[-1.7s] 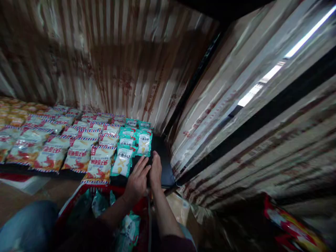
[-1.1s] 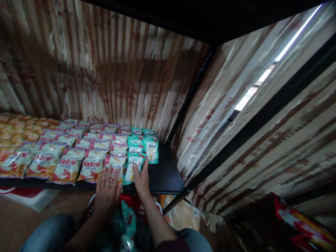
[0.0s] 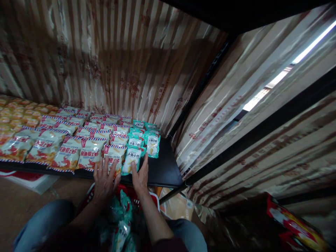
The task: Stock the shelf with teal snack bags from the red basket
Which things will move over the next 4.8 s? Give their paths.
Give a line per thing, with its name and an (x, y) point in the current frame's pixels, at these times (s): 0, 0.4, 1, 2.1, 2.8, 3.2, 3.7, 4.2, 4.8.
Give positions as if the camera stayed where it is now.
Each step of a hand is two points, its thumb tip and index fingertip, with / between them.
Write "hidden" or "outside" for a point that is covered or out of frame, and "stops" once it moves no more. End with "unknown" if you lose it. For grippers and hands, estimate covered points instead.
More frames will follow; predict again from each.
teal snack bag: hidden hidden (112, 229) outside (121, 250) (122, 249) (111, 234) (109, 238) outside
left hand: (118, 173)/(116, 162) (116, 197)/(119, 182) (104, 242)/(110, 221) unknown
right hand: (134, 163)/(146, 154) (130, 201)/(137, 185) (122, 236)/(123, 219) (128, 235)/(126, 235) (139, 228)/(138, 229) (140, 226)/(140, 229) (120, 238)/(118, 236) (115, 246)/(120, 227) outside

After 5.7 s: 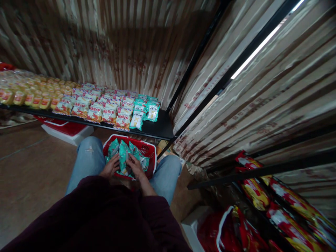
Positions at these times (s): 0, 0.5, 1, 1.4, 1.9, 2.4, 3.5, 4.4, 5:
teal snack bag: (123, 157) (129, 158) (129, 153) (130, 150) (147, 143) (159, 133) (168, 111) (167, 108) (166, 108)
left hand: (121, 156)/(122, 154) (124, 158)/(126, 155) (127, 158)/(126, 155) (128, 154)/(127, 152) (144, 146)/(142, 145) (156, 136)/(151, 134) (165, 118)/(162, 112) (168, 113)/(166, 110) (167, 114)/(167, 113)
right hand: (126, 160)/(128, 154) (129, 159)/(130, 153) (132, 155)/(133, 151) (135, 152)/(135, 149) (150, 147)/(152, 146) (162, 141)/(164, 139) (171, 117)/(173, 115) (168, 114)/(170, 112) (167, 114)/(169, 112)

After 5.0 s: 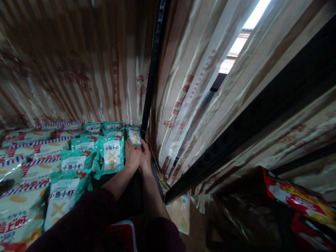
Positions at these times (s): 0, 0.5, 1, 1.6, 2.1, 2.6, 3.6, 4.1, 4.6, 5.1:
left hand: (136, 148)/(137, 144) (138, 144)/(139, 141) (138, 144)/(139, 138) (118, 154)/(111, 143) (118, 156)/(111, 146) (118, 153)/(111, 145) (113, 133)/(106, 134) (115, 132)/(112, 133) unknown
right hand: (138, 147)/(141, 140) (139, 148)/(139, 143) (139, 147)/(140, 142) (127, 146)/(129, 140) (122, 146)/(123, 141) (120, 147)/(122, 141) (120, 145)/(121, 139) (121, 145)/(121, 143) (122, 146)/(125, 142) (122, 143)/(124, 141)

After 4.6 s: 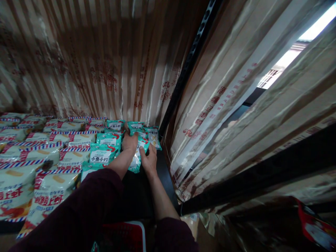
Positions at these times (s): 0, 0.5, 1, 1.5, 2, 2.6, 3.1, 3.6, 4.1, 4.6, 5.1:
right hand: (142, 148)/(143, 144) (142, 145)/(143, 143) (140, 147)/(146, 140) (142, 146)/(146, 140) (144, 154)/(149, 146) (138, 154)/(139, 146) (119, 142)/(120, 135) (115, 134)/(113, 131) (114, 136)/(112, 134) (115, 135)/(112, 134) (120, 158)/(119, 150)

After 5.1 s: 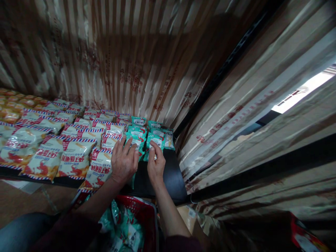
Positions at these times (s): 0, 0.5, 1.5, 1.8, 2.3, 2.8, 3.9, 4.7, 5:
teal snack bag: hidden hidden hidden hidden hidden (108, 224) outside outside outside
left hand: (136, 153)/(137, 145) (108, 182)/(108, 166) (111, 172)/(108, 158) (111, 174)/(106, 161) (103, 213)/(103, 196) (104, 246)/(106, 227) outside outside outside
right hand: (153, 149)/(150, 143) (132, 169)/(138, 154) (126, 170)/(135, 154) (125, 173)/(136, 156) (125, 199)/(134, 180) (112, 233)/(113, 215) outside/(117, 251) outside outside/(123, 239)

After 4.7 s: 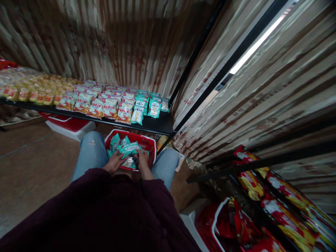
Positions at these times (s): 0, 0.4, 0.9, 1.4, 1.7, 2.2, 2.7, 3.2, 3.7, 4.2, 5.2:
teal snack bag: (129, 150) (128, 150) (125, 151) (124, 144) (127, 146) (134, 145) (133, 146) (137, 145) (142, 137) (152, 128) (170, 108)
left hand: (126, 154)/(124, 149) (122, 155)/(122, 149) (117, 152)/(118, 146) (118, 139)/(118, 141) (124, 136)/(124, 139) (130, 141)/(128, 145) (134, 147)/(130, 143) (136, 141)/(135, 140) (141, 134)/(140, 134) (151, 127)/(149, 125) (168, 112)/(165, 107)
right hand: (139, 149)/(140, 151) (138, 152)/(140, 147) (135, 154)/(132, 148) (124, 156)/(131, 142) (128, 156)/(132, 144) (137, 149)/(138, 144) (139, 146)/(135, 146) (143, 145)/(139, 147) (147, 142)/(147, 139) unknown

